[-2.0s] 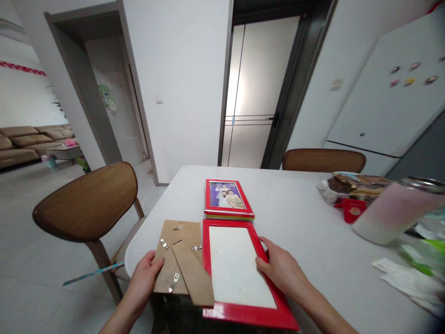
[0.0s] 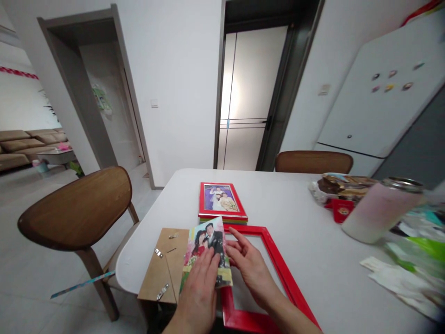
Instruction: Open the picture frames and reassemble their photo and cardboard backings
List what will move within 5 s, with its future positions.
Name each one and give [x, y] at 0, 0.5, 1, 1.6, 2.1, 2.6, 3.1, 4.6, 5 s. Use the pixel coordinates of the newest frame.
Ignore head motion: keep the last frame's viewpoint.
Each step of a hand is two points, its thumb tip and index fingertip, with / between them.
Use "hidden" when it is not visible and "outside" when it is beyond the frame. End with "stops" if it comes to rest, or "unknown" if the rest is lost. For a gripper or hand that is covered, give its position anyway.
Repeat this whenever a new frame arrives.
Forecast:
red picture frame: [259, 274] [259, 274] [252, 275] [246, 274] [242, 270] [243, 268] [243, 268] [235, 268] [237, 268]
brown cardboard backing with stand: [168, 264] [168, 264] [168, 264] [168, 264] [168, 264] [170, 262] [180, 266] [235, 265] [235, 265]
photo of couple in red dress and dark suit: [207, 254] [254, 265] [251, 266] [244, 268] [240, 266] [241, 265] [241, 265] hidden hidden
left hand: [207, 286]/[219, 255] [222, 278]/[212, 249] outside/[243, 294] outside/[241, 291] [225, 333]/[238, 290] [149, 295]/[156, 270] [180, 313]/[178, 268] outside/[231, 308] [234, 333]/[229, 311]
right hand: [226, 245]/[226, 229] [264, 249]/[258, 231] [264, 250]/[256, 240] [257, 253]/[257, 241] [254, 253]/[251, 248] [179, 298]/[180, 271] [208, 302]/[192, 268] [259, 269]/[252, 257] [258, 263]/[249, 256]

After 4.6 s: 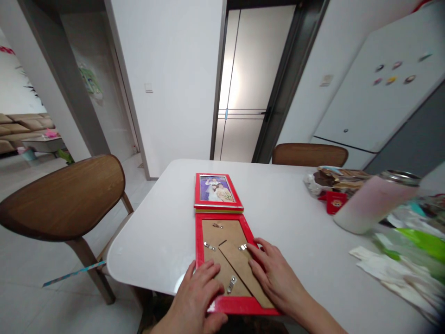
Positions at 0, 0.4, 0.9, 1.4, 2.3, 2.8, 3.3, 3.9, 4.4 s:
red picture frame: [230, 259] [232, 259] [229, 260] [228, 259] [226, 263] [233, 264] [283, 247] [306, 240] [302, 244]
brown cardboard backing with stand: [230, 256] [231, 257] [228, 258] [228, 257] [225, 260] [232, 261] [255, 229] hidden hidden
photo of couple in red dress and dark suit: hidden hidden hidden hidden hidden hidden [290, 245] [307, 239] [302, 242]
left hand: [225, 324]/[225, 297] [227, 322]/[223, 301] [225, 324]/[222, 302] [224, 325]/[221, 302] [220, 330]/[219, 301] [226, 306]/[222, 300] [298, 293]/[264, 251] [291, 272]/[284, 242] [206, 211]/[207, 211]
right hand: [254, 260]/[247, 247] [253, 254]/[244, 246] [245, 285]/[232, 274] [235, 288]/[221, 277] [217, 222]/[219, 227] [249, 221]/[244, 220] [293, 246]/[292, 232] [311, 223]/[306, 218] [220, 213]/[215, 204]

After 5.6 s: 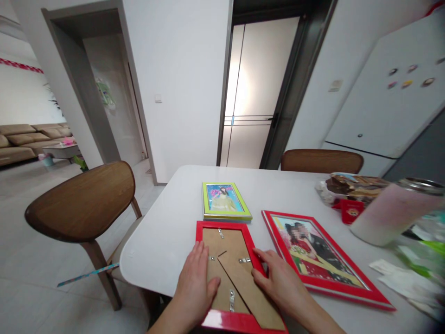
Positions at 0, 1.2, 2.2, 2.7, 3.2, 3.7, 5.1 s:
red picture frame: [234, 273] [231, 271] [230, 272] [234, 275] [234, 275] [246, 272] [240, 271]
brown cardboard backing with stand: [233, 268] [229, 266] [230, 266] [182, 253] [164, 253] stops
purple wedding photo: hidden hidden hidden [259, 297] [259, 297] hidden [200, 262]
cream printed paper insert: hidden hidden hidden [233, 268] [230, 271] [244, 265] hidden
left hand: [216, 283]/[211, 249] [202, 267]/[202, 241] [207, 266]/[202, 241] [169, 246]/[170, 247] [153, 241]/[151, 230] [258, 326]/[238, 268] [188, 293]/[188, 260]
right hand: [256, 267]/[251, 249] [219, 239]/[215, 236] [238, 276]/[229, 257] [251, 258]/[251, 243] [250, 262]/[237, 258] [262, 252]/[250, 247] [222, 254]/[223, 239]

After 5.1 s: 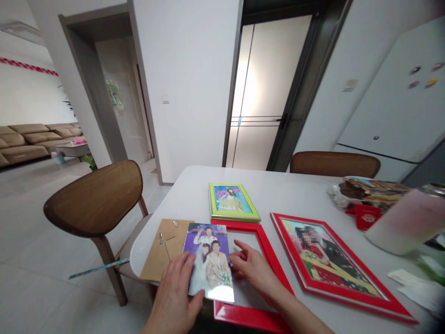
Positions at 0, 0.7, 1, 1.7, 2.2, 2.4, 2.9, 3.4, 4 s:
brown cardboard backing with stand: [169, 250] [169, 250] [169, 250] [169, 250] [169, 250] [169, 250] [173, 252] [185, 252] [245, 263]
purple wedding photo: [209, 261] [258, 277] [284, 282] [262, 290] hidden hidden hidden hidden hidden
cream printed paper insert: hidden [237, 257] [249, 271] [251, 259] [248, 264] [246, 265] [247, 266] [249, 268] hidden
left hand: [198, 291]/[197, 258] [227, 257]/[221, 242] [230, 275]/[219, 247] [248, 311]/[255, 290] [234, 305]/[250, 297] [228, 302]/[236, 281] [176, 294]/[179, 259] [177, 284]/[177, 258] [237, 306]/[239, 287]
right hand: [231, 254]/[231, 239] [264, 247]/[259, 237] [276, 248]/[266, 232] [261, 240]/[251, 226] [251, 246]/[248, 234] [256, 261]/[252, 252] [223, 264]/[220, 246] [204, 283]/[196, 256] [266, 293]/[257, 275]

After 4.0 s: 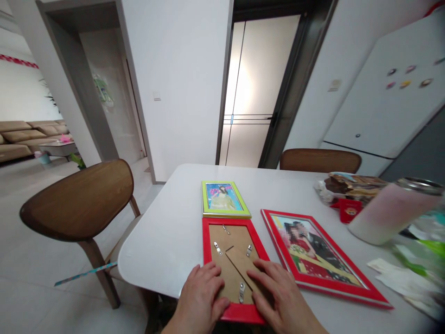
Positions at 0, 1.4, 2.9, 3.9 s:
red picture frame: [236, 265] [235, 267] [250, 268] [254, 265]
brown cardboard backing with stand: [234, 262] [233, 263] [249, 265] [253, 262]
left hand: [227, 306]/[229, 285] outside/[227, 301] [240, 329]/[228, 311] [255, 328]/[252, 307]
right hand: [255, 290]/[246, 272] [226, 267]/[218, 249] [273, 253]/[250, 257] [275, 257]/[252, 256]

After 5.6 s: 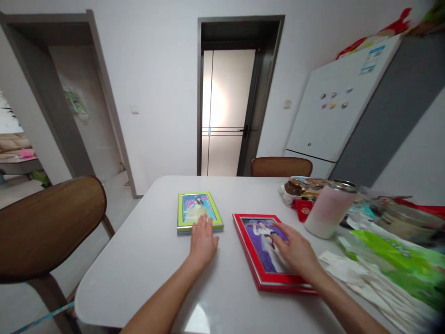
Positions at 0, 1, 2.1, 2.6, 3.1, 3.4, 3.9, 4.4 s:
lime green picture frame: [198, 210] [194, 288] [191, 287] [192, 286] [194, 285] [195, 286] [195, 286] [194, 297]
tan cardboard backing with stand: hidden [203, 277] [196, 280] [196, 281] [197, 279] [197, 281] [195, 280] [182, 271]
left hand: [218, 239]/[214, 222] [177, 276]/[172, 248] [169, 294]/[166, 259] [168, 294]/[166, 259] [169, 291]/[167, 257] [169, 289]/[167, 257] [169, 288]/[166, 257] [166, 263]/[163, 246]
right hand: [272, 235]/[267, 224] outside/[177, 310] [190, 281]/[184, 278] [187, 254]/[186, 254] [187, 253]/[182, 249] [195, 282]/[184, 273] [197, 297]/[191, 278] [193, 278]/[188, 262]

